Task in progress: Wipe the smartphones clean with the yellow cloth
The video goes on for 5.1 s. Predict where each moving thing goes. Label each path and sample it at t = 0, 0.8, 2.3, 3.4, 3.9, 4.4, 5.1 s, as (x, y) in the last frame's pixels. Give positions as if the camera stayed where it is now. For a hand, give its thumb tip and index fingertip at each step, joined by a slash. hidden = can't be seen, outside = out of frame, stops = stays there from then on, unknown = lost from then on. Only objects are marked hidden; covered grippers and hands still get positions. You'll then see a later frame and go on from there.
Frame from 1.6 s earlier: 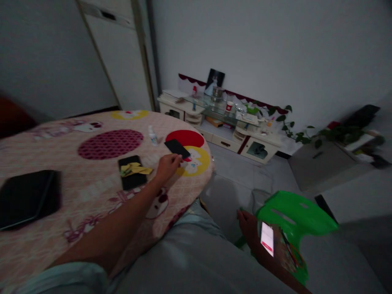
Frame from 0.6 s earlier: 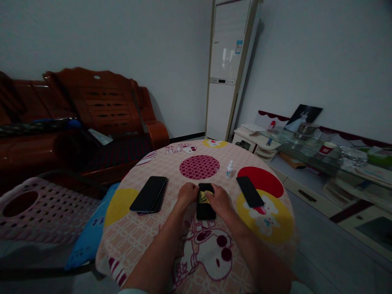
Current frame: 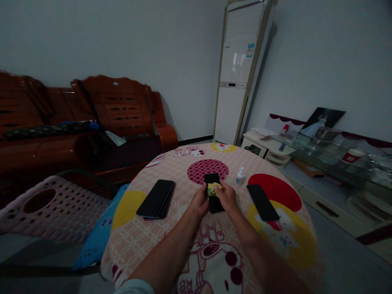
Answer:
gray-backed smartphone: (214, 193) (215, 193) (214, 196) (208, 188) (215, 201) (208, 191) (213, 201)
yellow cloth: (214, 189) (225, 184) (222, 184) (200, 203) (220, 184) (205, 201) (224, 183)
left hand: (207, 183)/(215, 183) (211, 184)/(222, 184) (206, 180)/(220, 185) (194, 177)/(212, 183) (208, 181)/(225, 188) (197, 177)/(212, 185) (210, 182)/(226, 192)
right hand: (215, 186)/(217, 179) (228, 183)/(225, 181) (226, 185)/(220, 184) (202, 203)/(198, 206) (224, 185)/(219, 183) (207, 201)/(204, 204) (229, 184)/(224, 182)

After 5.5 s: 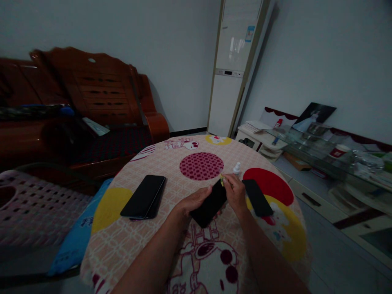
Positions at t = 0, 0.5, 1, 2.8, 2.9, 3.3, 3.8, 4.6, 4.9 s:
gray-backed smartphone: (209, 203) (207, 199) (210, 194) (194, 178) (199, 177) (215, 182) (214, 198) (213, 191) (213, 184)
yellow cloth: (222, 180) (223, 181) (223, 192) (206, 204) (212, 201) (233, 190) (231, 185) (228, 189) (221, 190)
left hand: (213, 187)/(223, 196) (209, 183)/(218, 192) (208, 178)/(218, 185) unknown
right hand: (226, 179)/(220, 176) (226, 180)/(221, 177) (226, 180)/(222, 186) (210, 191)/(209, 196) (216, 187)/(215, 192) (233, 179)/(232, 181) (229, 180)/(226, 180) (229, 179)/(226, 177) (221, 183)/(217, 187)

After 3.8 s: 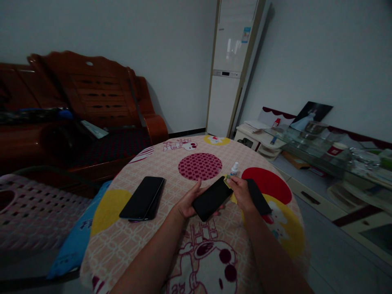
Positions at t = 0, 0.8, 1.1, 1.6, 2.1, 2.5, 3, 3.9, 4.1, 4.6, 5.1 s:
gray-backed smartphone: (212, 198) (211, 191) (211, 184) (197, 178) (209, 190) (211, 190) (211, 181) (207, 193) (207, 196) (210, 203) (210, 199)
yellow cloth: (229, 185) (226, 189) (219, 190) (210, 202) (226, 194) (228, 196) (217, 189) (196, 197) (209, 187) (209, 183) (220, 180)
left hand: (202, 180)/(221, 188) (208, 181)/(215, 183) (206, 178)/(210, 179) (188, 174)/(194, 174) (204, 182)/(208, 183) (198, 177)/(212, 183) (200, 178)/(212, 184) unknown
right hand: (227, 180)/(224, 180) (227, 179)/(224, 177) (220, 183)/(216, 187) (208, 191)/(204, 195) (227, 176)/(225, 183) (231, 178)/(232, 183) (220, 190)/(215, 182) (199, 201)/(192, 197) (208, 190)/(202, 186) (211, 185)/(206, 180) (224, 180)/(218, 177)

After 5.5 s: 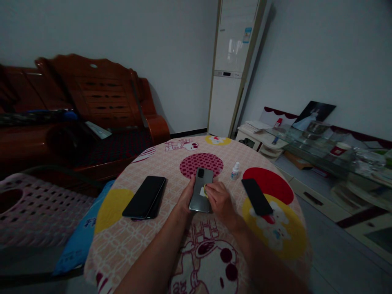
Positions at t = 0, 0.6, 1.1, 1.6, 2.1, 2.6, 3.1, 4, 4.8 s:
gray-backed smartphone: (202, 190) (210, 200) (204, 189) (192, 184) (202, 191) (202, 193) (206, 196) (206, 199) (208, 200)
yellow cloth: (206, 190) (220, 180) (194, 200) (198, 197) (213, 184) (213, 185) (214, 186) (219, 183) (220, 182)
left hand: (196, 176)/(211, 181) (207, 181)/(221, 192) (196, 176)/(210, 183) (185, 173)/(201, 174) (197, 178)/(209, 183) (199, 179)/(209, 184) (202, 178)/(213, 186) (205, 180)/(220, 192) (212, 182)/(219, 193)
right hand: (209, 193)/(201, 189) (223, 180)/(217, 177) (196, 199)/(190, 197) (200, 201)/(193, 200) (217, 184)/(210, 182) (202, 196)/(197, 199) (215, 186)/(209, 185) (221, 182)/(215, 180) (224, 181)/(218, 180)

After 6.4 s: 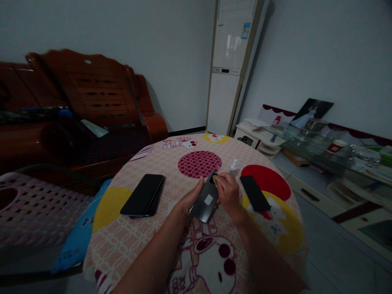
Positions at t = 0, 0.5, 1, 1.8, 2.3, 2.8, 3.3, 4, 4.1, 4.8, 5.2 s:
gray-backed smartphone: (206, 198) (206, 197) (205, 197) (203, 191) stops
yellow cloth: (215, 180) (216, 179) (214, 180) (218, 189) (216, 193) (218, 197) (218, 196) (217, 196) (216, 197) (218, 193) (216, 195)
left hand: (203, 177)/(217, 191) (204, 177)/(218, 194) (202, 176)/(215, 190) (201, 177)/(208, 184) (204, 178)/(208, 184) (208, 180)/(206, 183) (208, 180)/(206, 182) (206, 179)/(204, 183) (205, 178)/(203, 183) (209, 181)/(209, 186) (206, 180)/(206, 185)
right hand: (219, 180)/(212, 177) (219, 179)/(212, 177) (216, 181)/(208, 179) (219, 179)/(218, 175) (214, 182)/(213, 180) (216, 184)/(216, 185) (217, 184)/(216, 186) (214, 185)/(213, 187) (213, 186)/(212, 188) (217, 183)/(216, 184) (214, 185)/(213, 186)

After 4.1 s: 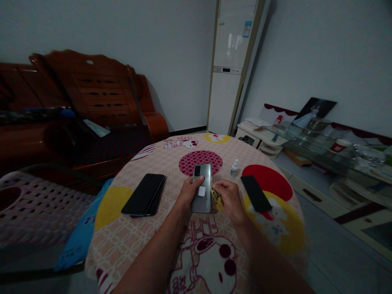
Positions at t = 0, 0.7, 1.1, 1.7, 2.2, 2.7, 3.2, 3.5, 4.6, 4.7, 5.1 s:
left hand: (206, 178)/(204, 183) (209, 181)/(210, 186) (207, 180)/(207, 185) (207, 179)/(205, 184) (206, 178)/(204, 183) (198, 174)/(211, 176) (201, 175)/(209, 182) (207, 177)/(209, 180) (209, 179)/(203, 175) stops

